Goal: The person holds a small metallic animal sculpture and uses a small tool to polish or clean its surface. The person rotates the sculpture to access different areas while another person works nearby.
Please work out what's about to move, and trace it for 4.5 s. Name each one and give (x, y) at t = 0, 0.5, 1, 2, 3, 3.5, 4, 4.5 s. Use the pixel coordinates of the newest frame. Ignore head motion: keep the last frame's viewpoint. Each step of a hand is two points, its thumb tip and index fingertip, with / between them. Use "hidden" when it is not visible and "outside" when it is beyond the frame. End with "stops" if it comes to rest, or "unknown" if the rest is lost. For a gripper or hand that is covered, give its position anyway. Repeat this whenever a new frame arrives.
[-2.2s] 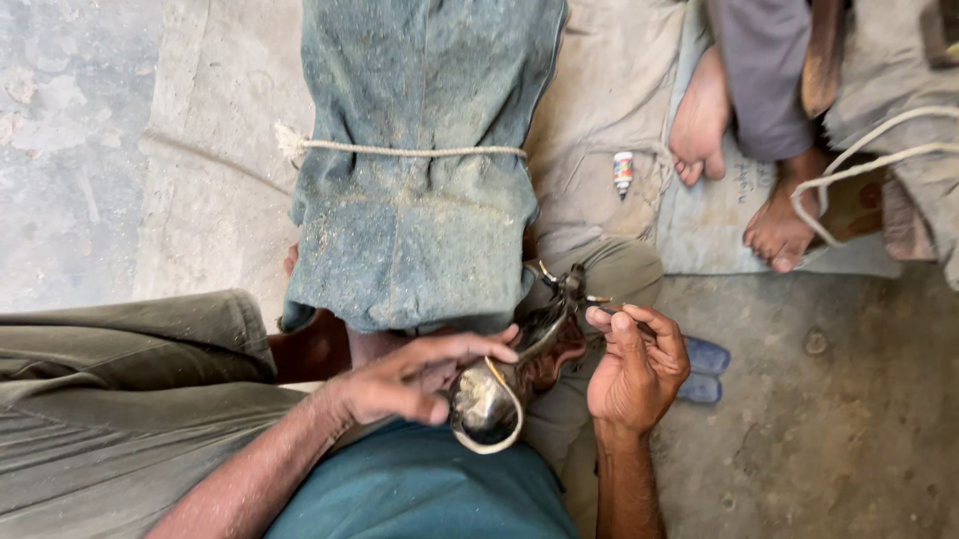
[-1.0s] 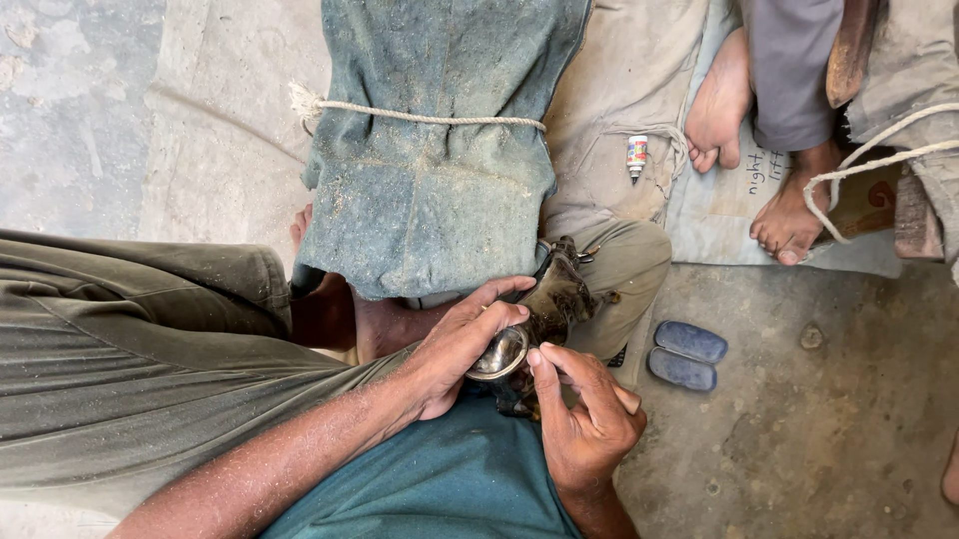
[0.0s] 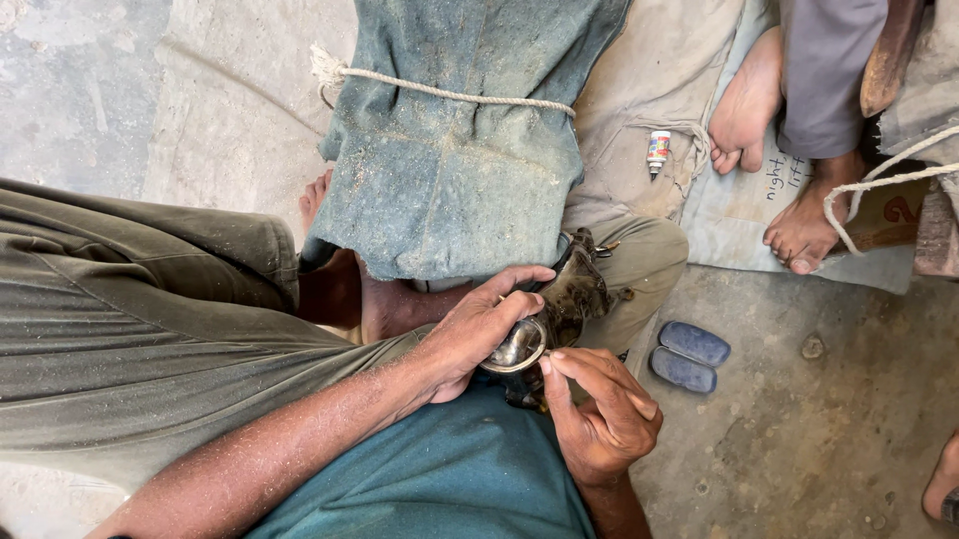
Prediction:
small thin hand tool: (548, 353) (546, 358) (539, 368) (534, 377) (556, 346) (556, 344) (548, 356) (544, 366)
right hand: (545, 360)/(562, 351) (544, 367)/(555, 359) (540, 383)/(552, 370) (539, 394)/(547, 382) (563, 353)/(577, 341) (557, 348)/(573, 338) (547, 363)/(563, 354) (545, 377)/(557, 367)

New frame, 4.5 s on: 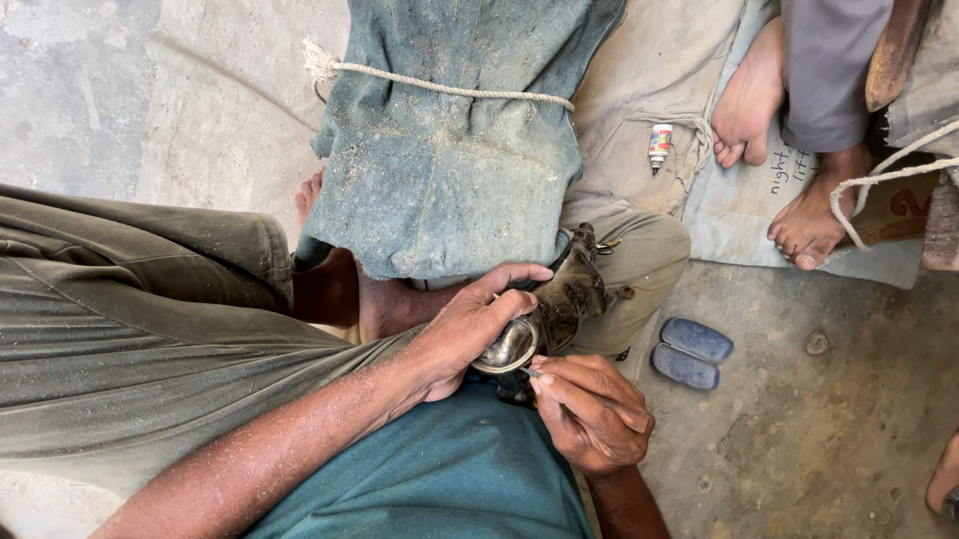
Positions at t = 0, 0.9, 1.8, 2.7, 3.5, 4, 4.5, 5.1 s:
shiny metal bull sculpture: (547, 316) (544, 317) (553, 310) (524, 160) (540, 164) (528, 159) (527, 156) (549, 156)
small thin hand tool: (533, 373) (524, 382) (628, 265) (602, 253) hidden hidden hidden (603, 130)
left hand: (528, 305)/(551, 279) (527, 305)/(550, 279) (515, 309)/(536, 270) (461, 120)/(503, 8) (471, 112)/(549, 17) (458, 107)/(523, 16) (470, 101)/(534, 3) (492, 101)/(559, 8)
right hand: (535, 383)/(547, 373) (530, 398)/(539, 385) (620, 267)/(629, 253) (573, 284)/(606, 247) (632, 226)/(654, 201) (637, 221)/(656, 204) unknown

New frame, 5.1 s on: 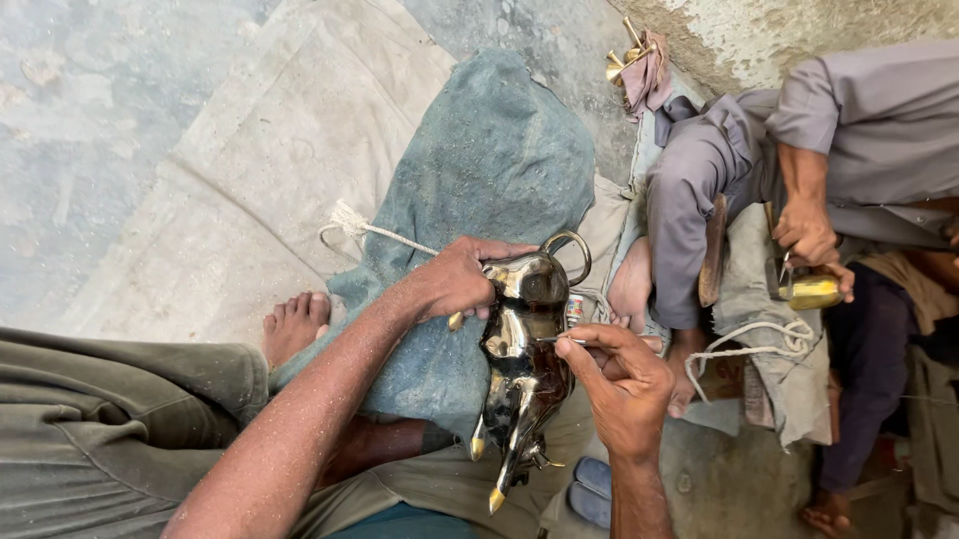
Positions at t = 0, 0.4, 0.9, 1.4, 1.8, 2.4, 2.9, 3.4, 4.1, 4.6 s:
small thin hand tool: (574, 341) (574, 334) (571, 324) (573, 332) (549, 337) (547, 371) (582, 331) (581, 327) (551, 340) (550, 358)
left hand: (487, 300)/(541, 249) (494, 295)/(546, 247) (500, 285)/(548, 243) (507, 281)/(550, 247) (509, 280)/(550, 248) (509, 277)/(545, 249) (498, 280)/(550, 246) (499, 280)/(550, 246) stops
right hand: (567, 348)/(578, 326) (553, 331)/(560, 317) (546, 322)/(553, 306) (550, 330)/(554, 317) (551, 347)/(554, 335) (551, 377)/(555, 368) (559, 326)/(565, 311) (555, 321)/(559, 304) (559, 347)/(565, 337) (555, 363)/(562, 358)

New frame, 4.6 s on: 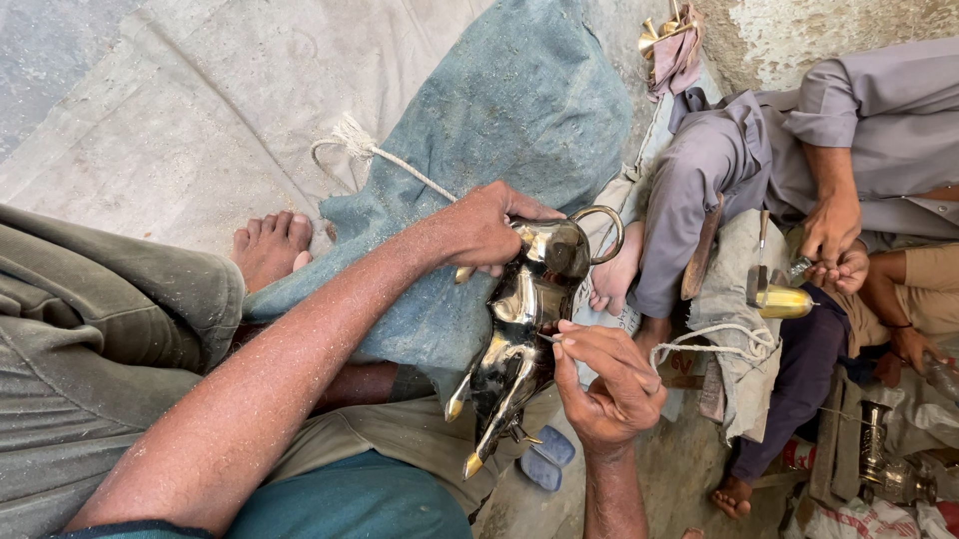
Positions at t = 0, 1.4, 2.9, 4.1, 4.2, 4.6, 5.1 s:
small thin hand tool: (553, 338) (579, 357) (562, 373) (560, 387) (559, 388) (548, 401) (543, 418)
left hand: (515, 243)/(567, 220) (532, 241)/(553, 208) (536, 233)/(554, 211) (542, 233)/(554, 214) (542, 233)/(555, 213) (540, 232)/(555, 212) (530, 235)/(555, 214)
right hand: (556, 344)/(567, 341) (559, 350)/(569, 331) (561, 382)/(574, 370) (559, 398)/(572, 386) (557, 399)/(570, 387) (550, 407)/(562, 398) (547, 424)/(557, 419)

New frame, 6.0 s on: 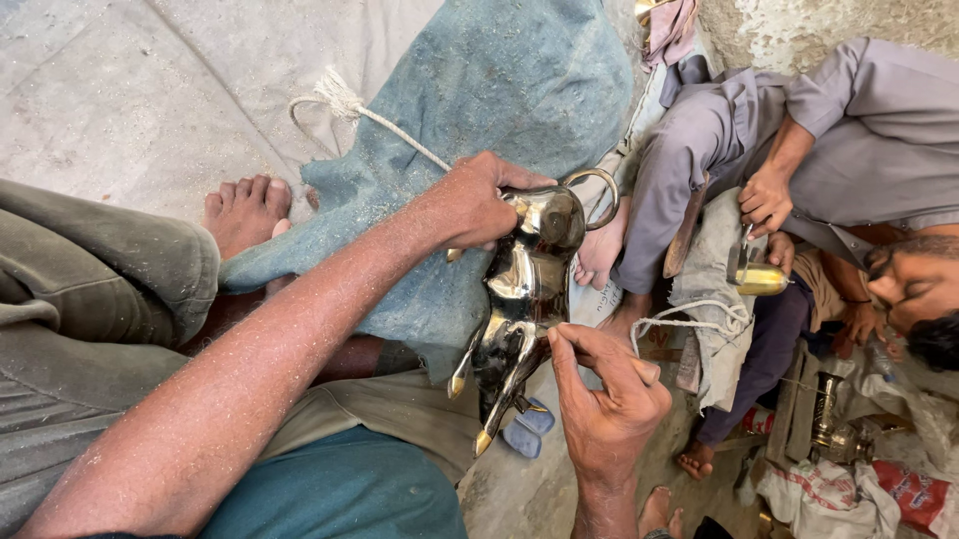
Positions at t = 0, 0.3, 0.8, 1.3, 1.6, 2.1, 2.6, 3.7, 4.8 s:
shiny metal bull sculpture: (527, 290) (529, 291) (528, 291) (528, 292) (526, 293) (523, 292) (516, 294) (497, 290) (503, 286)
small thin hand tool: (575, 344) (574, 344) (552, 362) (550, 358) (544, 363) (536, 385) (539, 409) (513, 397) (512, 416)
left hand: (524, 217)/(556, 186) (526, 216)/(557, 185) (522, 218)/(556, 187) (522, 221)/(555, 188) (519, 221)/(552, 190) (509, 220)/(550, 189) (505, 225)/(544, 194) (452, 225)/(503, 192) (471, 222)/(509, 180)
right hand: (555, 337)/(566, 325) (555, 336)/(565, 325) (556, 371)/(570, 365) (551, 365)/(569, 359) (547, 371)/(563, 366) (536, 387)/(549, 385) (538, 413)/(556, 405) (517, 402)/(530, 400) (512, 413)/(531, 417)

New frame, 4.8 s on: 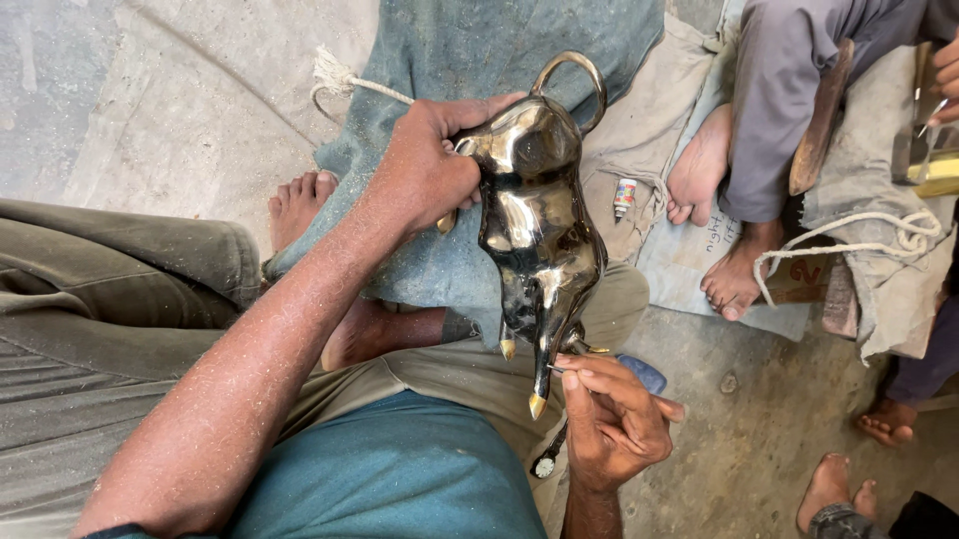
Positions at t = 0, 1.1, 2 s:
shiny metal bull sculpture: (539, 228) (546, 225) (498, 197)
small thin hand tool: (566, 371) (567, 367) (664, 214)
left hand: (487, 162)/(523, 102) (507, 158)/(536, 98) (417, 237)/(382, 151)
right hand: (569, 368)/(587, 372) (571, 368)/(581, 364) (687, 221)/(693, 222)

